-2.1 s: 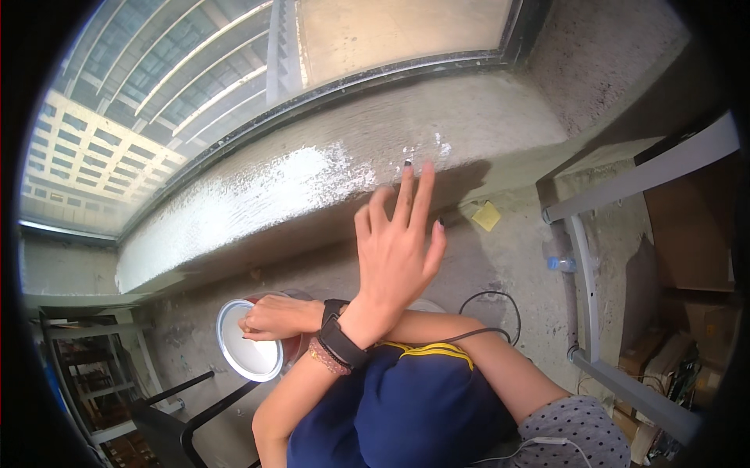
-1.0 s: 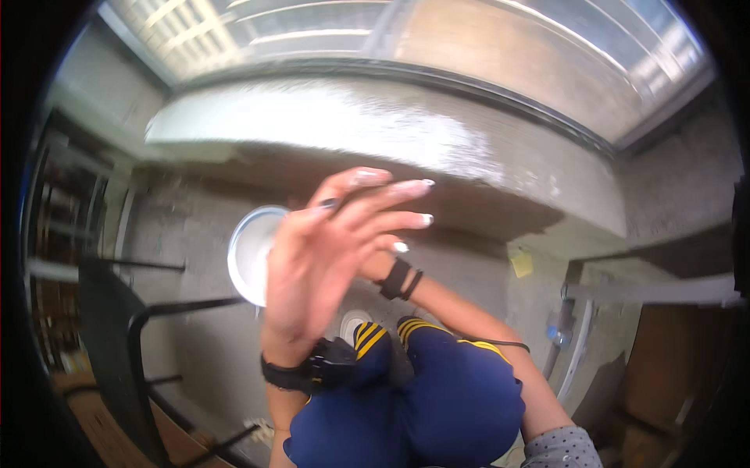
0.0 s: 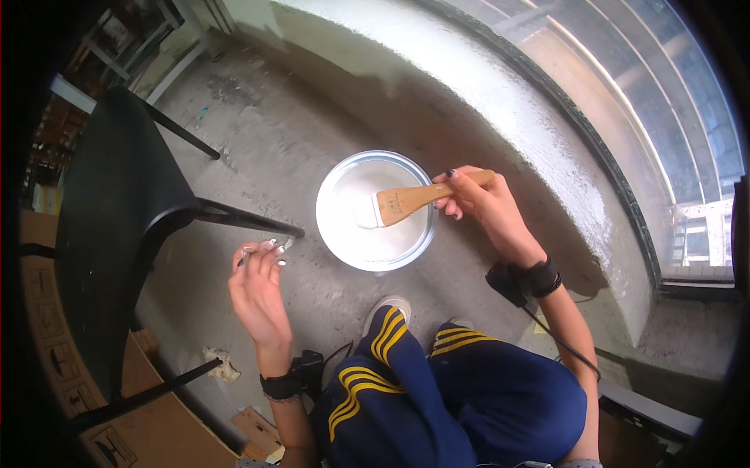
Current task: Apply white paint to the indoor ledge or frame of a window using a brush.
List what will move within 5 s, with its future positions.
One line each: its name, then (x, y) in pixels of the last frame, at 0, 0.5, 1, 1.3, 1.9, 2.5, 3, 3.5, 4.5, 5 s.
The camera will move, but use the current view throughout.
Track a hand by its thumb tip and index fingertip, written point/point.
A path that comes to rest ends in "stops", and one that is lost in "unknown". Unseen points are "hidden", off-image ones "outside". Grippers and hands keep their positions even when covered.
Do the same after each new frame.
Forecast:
wooden-handled paintbrush: (416, 198) (432, 204) (442, 200) (443, 197) (474, 183) (654, 324) (654, 230) (655, 309) (668, 313) (650, 304)
left hand: (239, 266)/(254, 244) (242, 261)/(252, 244) (251, 255)/(261, 242) (252, 256)/(260, 242) (247, 254)/(254, 238) (234, 216)/(245, 201) (234, 213)/(247, 206) (239, 214)/(249, 201) (256, 218)/(270, 203) (278, 206)/(302, 188)
right hand: (452, 176)/(436, 187) (487, 202)/(467, 202) (501, 192)/(476, 195) (502, 192)/(478, 195) (546, 187)/(515, 184) (682, 334)/(669, 327) (654, 217)/(647, 227) (687, 305)/(672, 306) (689, 301)/(674, 305) (672, 298)/(663, 301)

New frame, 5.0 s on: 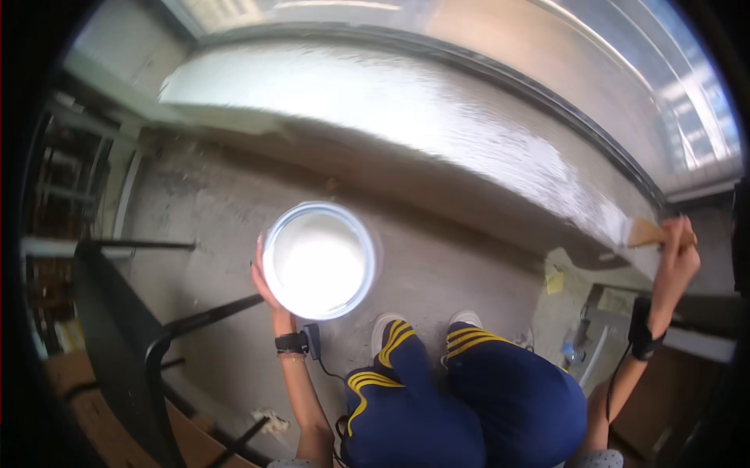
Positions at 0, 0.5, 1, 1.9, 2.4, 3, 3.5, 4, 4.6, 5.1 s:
wooden-handled paintbrush: (650, 234) (659, 218) (651, 210) (639, 164) (511, 161) (349, 235) (335, 232) (327, 259) (363, 226) (372, 216)
left hand: (253, 275)/(268, 250) (238, 327)/(251, 290) (239, 329)/(246, 295) (283, 328)/(292, 311) (252, 333)/(263, 343) (263, 340)/(276, 311) (267, 374)/(272, 347) (268, 367)/(273, 343) (261, 354)/(267, 331) (260, 350)/(267, 328)
right hand: (673, 222)/(664, 226) (684, 209)/(677, 206) (686, 211)/(676, 201) (687, 160)/(667, 146) (588, 152)/(559, 138) (363, 228)/(360, 219) (346, 233)/(341, 227) (321, 249)/(332, 246) (399, 183)/(386, 203) (423, 191)/(403, 203)

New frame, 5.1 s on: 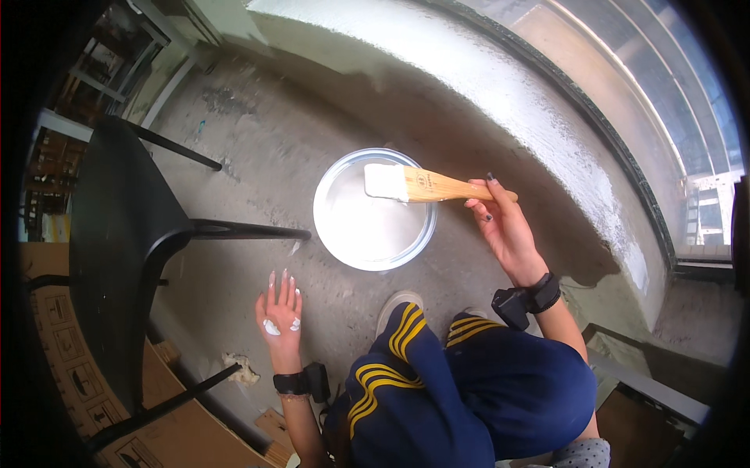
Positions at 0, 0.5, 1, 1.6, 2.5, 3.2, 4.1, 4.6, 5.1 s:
wooden-handled paintbrush: (436, 187) (441, 182) (443, 177) (445, 171) (426, 194) (645, 202) (664, 258) (660, 213) (660, 231)
left hand: (260, 293)/(273, 273) (265, 291)/(276, 272) (265, 289)/(276, 271) (265, 289)/(276, 271) (267, 289)/(276, 272) (261, 279)/(271, 264) stops
right hand: (493, 180)/(469, 185) (518, 174)/(486, 173) (526, 169)/(490, 170) (531, 165)/(493, 165) (481, 188)/(471, 203) (693, 231)/(679, 231) (693, 248)/(682, 259) (675, 196)/(668, 220) (670, 211)/(662, 232)

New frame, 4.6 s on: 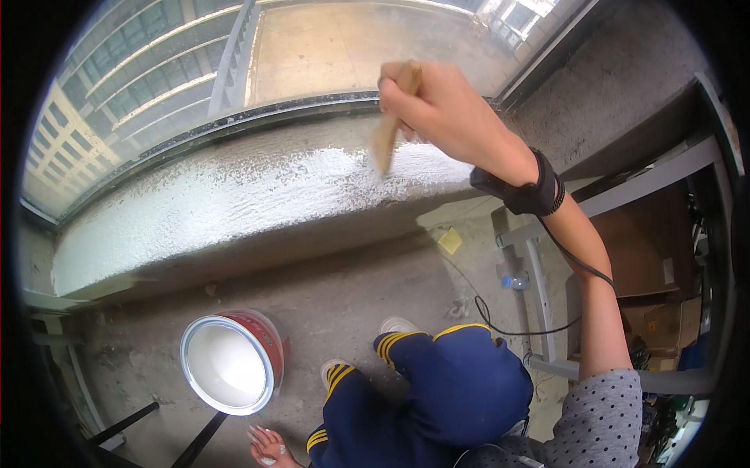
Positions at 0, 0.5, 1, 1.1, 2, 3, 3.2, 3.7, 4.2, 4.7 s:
wooden-handled paintbrush: (390, 124) (416, 132) (421, 121) (437, 121) (345, 148) (235, 148) (312, 137) (531, 133) (372, 153) (524, 153)
right hand: (387, 88)/(410, 114) (402, 104)/(422, 128) (411, 78)/(426, 104) (412, 80)/(433, 102) (328, 108)/(352, 125) (218, 104)/(243, 128) (334, 80)/(337, 106) (553, 101)/(549, 120) (345, 145)/(365, 146) (533, 128)/(542, 142)

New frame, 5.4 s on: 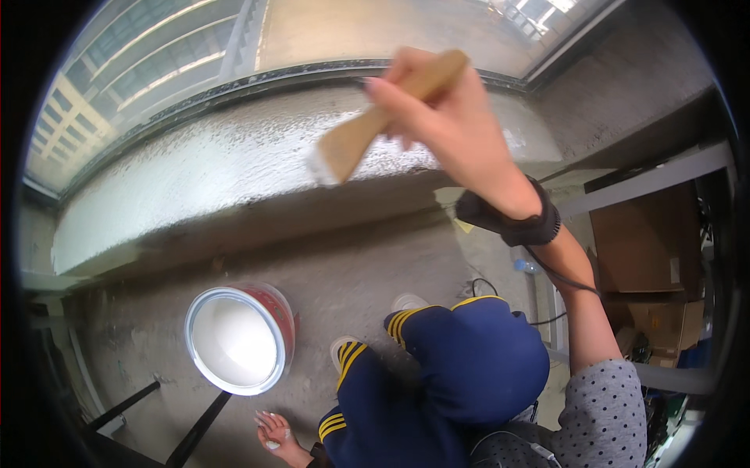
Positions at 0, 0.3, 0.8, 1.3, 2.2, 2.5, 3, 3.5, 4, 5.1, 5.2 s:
wooden-handled paintbrush: (377, 119) (496, 141) (222, 348) (220, 323) (239, 352) (232, 322) (230, 307) (495, 148) (485, 217) (475, 213) (474, 223)
left hand: (256, 428)/(252, 416) (259, 424)/(255, 412) (272, 434)/(267, 423) (272, 436)/(268, 424) (272, 436)/(268, 425) (273, 437)/(267, 427) (269, 439)/(263, 428) (251, 430)/(246, 417) (243, 432)/(237, 419) (245, 425)/(241, 413) (245, 427)/(242, 415)
right hand: (371, 86)/(383, 107) (517, 105)/(524, 130) (235, 355)/(230, 343) (220, 329)/(222, 323) (230, 347)/(241, 339) (224, 289)/(229, 295) (251, 251)/(240, 271) (544, 170)/(530, 154) (496, 269)/(498, 252) (494, 255)/(489, 232) (495, 264)/(490, 242)

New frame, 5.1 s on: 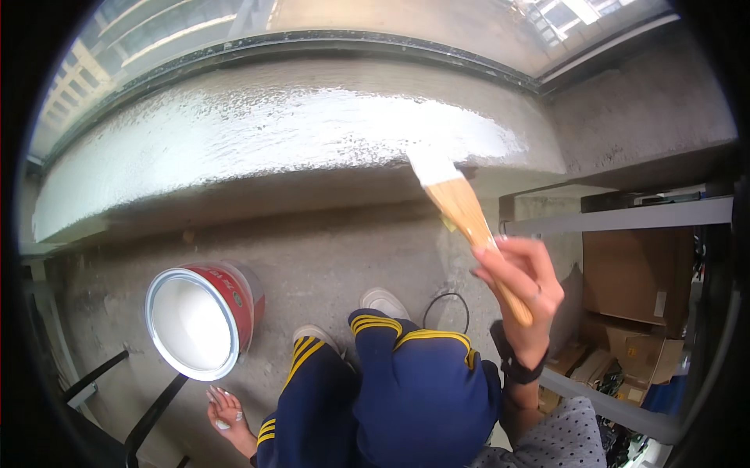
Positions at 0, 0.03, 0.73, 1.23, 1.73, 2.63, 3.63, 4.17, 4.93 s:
wooden-handled paintbrush: (466, 219) (463, 229) (450, 222) (463, 208) (484, 226) (469, 171) (378, 194) (389, 205) (449, 128)
left hand: (209, 401)/(207, 388) (209, 403)/(207, 390) (212, 406)/(211, 393) (213, 406)/(212, 393) (215, 401)/(215, 387) (220, 394)/(219, 380) (222, 393)/(224, 383) stops
right hand: (480, 269)/(479, 245) (480, 279)/(479, 256) (468, 278)/(462, 263) (492, 254)/(491, 232) (525, 248)/(513, 231) (512, 199)/(496, 192) (420, 223)/(408, 205) (430, 239)/(418, 218) (502, 76)/(473, 113)

